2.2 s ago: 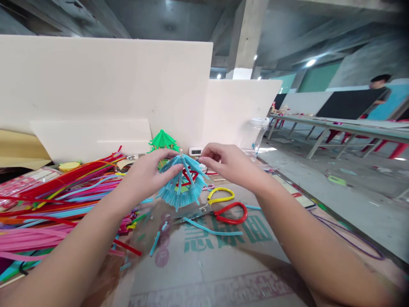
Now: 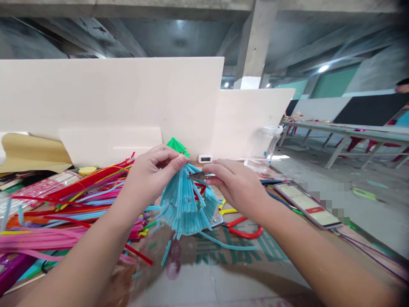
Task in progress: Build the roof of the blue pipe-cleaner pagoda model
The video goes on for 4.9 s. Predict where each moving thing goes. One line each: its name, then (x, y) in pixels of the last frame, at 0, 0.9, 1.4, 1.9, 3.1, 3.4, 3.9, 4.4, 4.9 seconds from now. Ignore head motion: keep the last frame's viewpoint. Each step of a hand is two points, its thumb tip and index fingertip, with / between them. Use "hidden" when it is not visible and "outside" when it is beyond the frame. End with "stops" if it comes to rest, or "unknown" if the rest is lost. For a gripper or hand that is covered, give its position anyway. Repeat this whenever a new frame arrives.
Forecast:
blue pipe-cleaner pagoda model: (188, 200) (189, 200) (192, 202) (193, 202) (194, 205) stops
left hand: (187, 157)/(187, 166) (188, 159)/(190, 166) (189, 159)/(189, 167) (189, 159)/(192, 167) (193, 162)/(195, 168) (191, 163)/(194, 169) (194, 164)/(196, 170) (194, 165)/(196, 171) (192, 162)/(194, 169)

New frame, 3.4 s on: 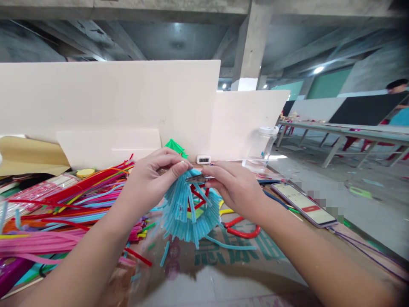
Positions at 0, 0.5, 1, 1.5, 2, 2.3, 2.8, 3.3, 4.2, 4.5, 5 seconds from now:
blue pipe-cleaner pagoda model: (192, 206) (193, 207) (194, 207) (194, 206) (193, 205) (193, 205) (194, 207) (194, 211) (193, 210) (187, 198) (175, 189)
small metal thread snips: (197, 180) (198, 181) (201, 182) (202, 181) (201, 180) (202, 179) (202, 181) (203, 183) (202, 184) (216, 163) (217, 195)
left hand: (189, 164)/(191, 170) (191, 165)/(193, 171) (191, 166)/(193, 172) (189, 164)/(191, 170) (188, 162)/(190, 168) (188, 163)/(190, 169) (192, 165)/(194, 172) (193, 167)/(197, 173) (194, 169)/(196, 174) (182, 159)/(184, 165) (171, 157)/(171, 161)
right hand: (206, 181)/(201, 174) (205, 183)/(202, 175) (205, 182)/(202, 175) (200, 186)/(198, 171) (203, 185)/(198, 171) (205, 182)/(202, 173) (203, 185)/(201, 177) (203, 186)/(203, 179) (202, 187)/(205, 183) (215, 168)/(211, 155) (222, 194)/(217, 191)

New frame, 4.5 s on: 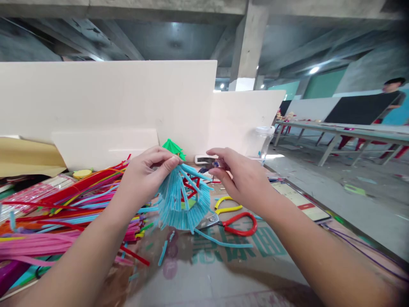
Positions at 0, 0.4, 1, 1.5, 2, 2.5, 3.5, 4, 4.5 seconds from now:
blue pipe-cleaner pagoda model: (184, 197) (172, 189) (173, 189) (172, 184) (178, 197) (180, 196) (176, 192) (183, 201) (188, 206)
small metal thread snips: (210, 161) (214, 193) (214, 195) (214, 195) hidden hidden (213, 158) (195, 177) (194, 180)
left hand: (179, 159)/(181, 164) (168, 156)/(169, 160) (175, 166)/(173, 162) (162, 150)/(165, 155) (167, 151)/(173, 159) (170, 152)/(175, 160) (171, 156)/(174, 161) (182, 162)/(185, 167) (186, 166)/(191, 172)
right hand: (211, 167)/(208, 154) (219, 193)/(215, 190) (227, 181)/(227, 182) (224, 208)/(218, 203) unknown

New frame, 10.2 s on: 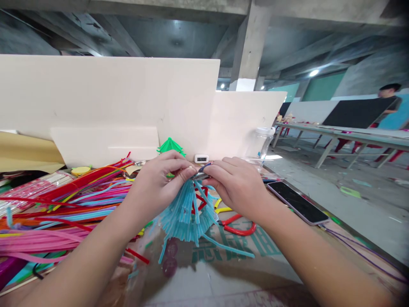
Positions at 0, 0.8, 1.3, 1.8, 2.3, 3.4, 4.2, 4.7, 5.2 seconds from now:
blue pipe-cleaner pagoda model: (187, 211) (186, 211) (194, 209) (168, 184) (171, 182) (171, 186) (179, 184) (177, 187) (173, 190)
small metal thread snips: (202, 175) (202, 176) (203, 174) (213, 162) (209, 178) (206, 195) stops
long light-blue pipe-cleaner piece: (226, 247) (226, 247) (226, 247) (226, 247) (226, 247) (226, 247) (209, 230) (211, 219) (211, 219)
left hand: (195, 169)/(198, 176) (196, 169)/(199, 176) (191, 165)/(194, 170) (164, 152)/(164, 155) (166, 161)/(168, 155) (169, 155)/(170, 156) (177, 164)/(178, 152) (177, 163)/(177, 155) (175, 157)/(173, 159)
right hand: (202, 180)/(206, 177) (203, 181)/(205, 177) (204, 177)/(205, 174) (214, 167)/(216, 166) (214, 181)/(217, 180) (212, 196)/(209, 193) (201, 226)/(202, 228) (203, 185)/(207, 188) (215, 198)/(210, 194)

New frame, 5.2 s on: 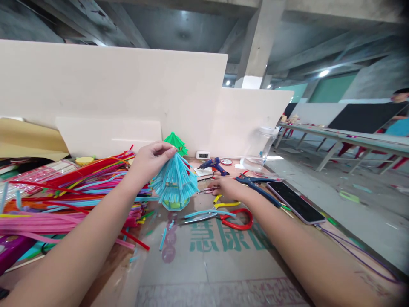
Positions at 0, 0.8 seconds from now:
small metal thread snips: (208, 191) (217, 149)
right hand: (215, 193)/(210, 189) (224, 153)/(217, 149)

